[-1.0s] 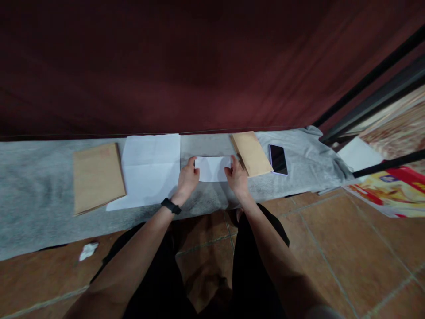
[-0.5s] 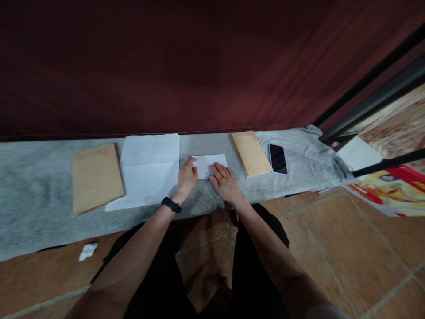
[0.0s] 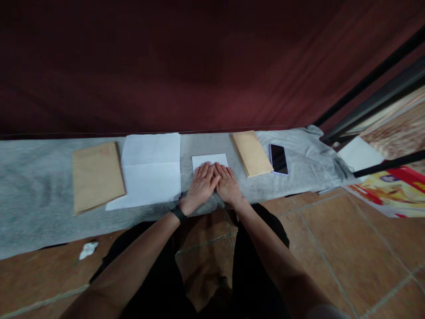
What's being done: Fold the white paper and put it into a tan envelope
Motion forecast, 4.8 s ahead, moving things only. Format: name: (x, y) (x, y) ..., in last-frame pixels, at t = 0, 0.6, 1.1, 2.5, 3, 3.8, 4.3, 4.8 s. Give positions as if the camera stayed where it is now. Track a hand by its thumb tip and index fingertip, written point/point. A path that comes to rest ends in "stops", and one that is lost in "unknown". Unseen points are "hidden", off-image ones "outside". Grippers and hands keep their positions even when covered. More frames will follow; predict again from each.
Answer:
left hand: (215, 177)/(212, 165) (211, 184)/(206, 169) (206, 183)/(202, 169) (214, 191)/(210, 175) (202, 184)/(193, 171) (212, 177)/(212, 164) (202, 172)/(197, 160) (212, 169)/(211, 157)
right hand: (213, 180)/(212, 168) (223, 176)/(226, 164) (211, 188)/(209, 174) (226, 184)/(226, 170) (225, 182)/(227, 170) (215, 173)/(218, 163) (222, 173)/(226, 162) (218, 166)/(220, 158)

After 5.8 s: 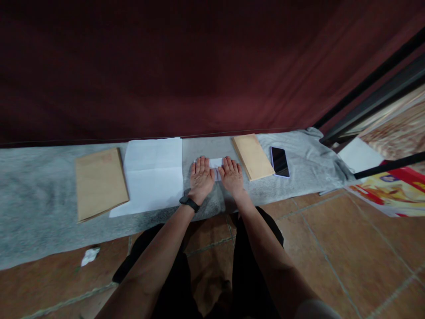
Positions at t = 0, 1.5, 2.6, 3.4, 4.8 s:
left hand: (211, 171)/(207, 160) (227, 173)/(228, 165) (219, 167)/(214, 157) (216, 167)/(209, 157) (236, 194)/(237, 193)
right hand: (220, 169)/(224, 159) (229, 175)/(230, 164) (226, 180)/(228, 168) (233, 180)/(228, 174) (227, 176)/(224, 169)

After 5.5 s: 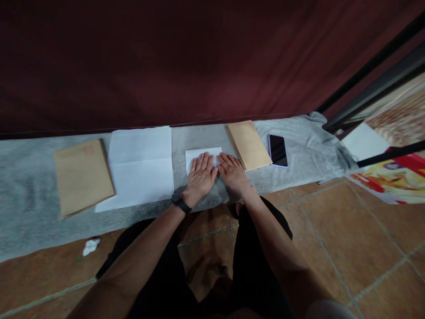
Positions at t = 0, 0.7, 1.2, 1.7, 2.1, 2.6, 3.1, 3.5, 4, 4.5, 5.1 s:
left hand: (215, 170)/(211, 157) (210, 164)/(209, 151) (207, 163)/(204, 151) (209, 164)/(202, 151) (204, 161)/(198, 150) (205, 162)/(202, 150) (209, 167)/(210, 156) (211, 169)/(210, 157) (205, 166)/(200, 153) (197, 160)/(195, 150) (189, 154)/(187, 155)
right hand: (220, 168)/(218, 158) (217, 167)/(216, 156) (214, 168)/(214, 157) (214, 167)/(218, 155) (216, 167)/(220, 154) (217, 165)/(222, 153) (210, 164)/(211, 154) (213, 163)/(216, 152) (216, 163)/(220, 152) (217, 164)/(222, 152) (218, 171)/(210, 153)

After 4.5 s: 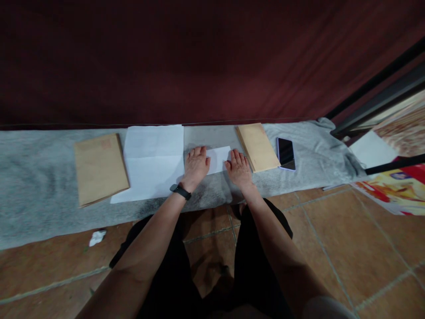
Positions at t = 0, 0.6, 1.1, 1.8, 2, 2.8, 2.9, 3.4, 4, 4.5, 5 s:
folded white paper: (214, 160) (213, 157) (220, 148) (216, 166) stops
tan envelope: (101, 168) (101, 168) (101, 168) (101, 168) (101, 168) (98, 151) (97, 148) (190, 157) (198, 151) (202, 176) (209, 174)
left hand: (208, 158)/(206, 149) (202, 152)/(200, 153) (207, 155)/(206, 154) (163, 157)/(162, 153) (132, 165)/(110, 157) unknown
right hand: (227, 163)/(232, 152) (228, 170)/(221, 152) (228, 155)/(225, 158) (233, 165)/(232, 167) (233, 166)/(232, 167) (233, 165)/(233, 159) (226, 164)/(225, 158) (213, 172)/(211, 164) (226, 163)/(227, 164) (228, 174)/(226, 171) (230, 173)/(230, 168)

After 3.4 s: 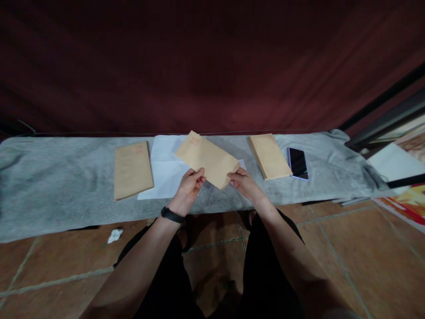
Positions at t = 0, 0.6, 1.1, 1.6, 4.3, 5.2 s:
folded white paper: (242, 164) (242, 164) (242, 164) (242, 164) (242, 164) (235, 170)
tan envelope: (208, 160) (216, 155) (218, 177) (224, 176) (226, 180) (203, 170)
left hand: (206, 169)/(195, 175) (218, 172)/(214, 175) (226, 197)/(230, 164) (225, 192)/(234, 166) (220, 193)/(231, 169) (202, 187)/(203, 157)
right hand: (227, 175)/(225, 168) (239, 168)/(239, 169) (241, 177)/(239, 175) (243, 177)/(242, 173) unknown

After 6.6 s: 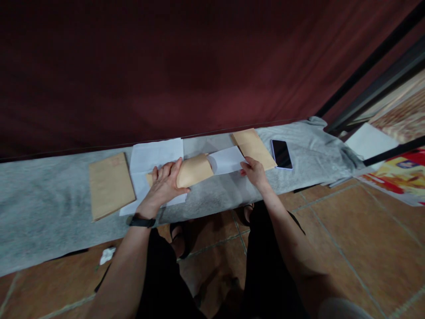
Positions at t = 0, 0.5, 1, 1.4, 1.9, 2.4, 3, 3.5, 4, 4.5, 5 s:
tan envelope: (183, 173) (188, 173) (194, 172) (198, 174) (199, 175) (200, 173) (207, 154) (209, 158) (210, 165) (210, 161) (210, 161)
right hand: (240, 163)/(241, 165) (236, 166)/(240, 169) (230, 167)/(230, 170) (227, 172)/(223, 173) (226, 172)/(223, 173) (227, 171)/(227, 168) (227, 171)/(227, 167) (230, 171)/(230, 169) (226, 178)/(225, 169) (217, 182)/(216, 170) (216, 180)/(216, 169)

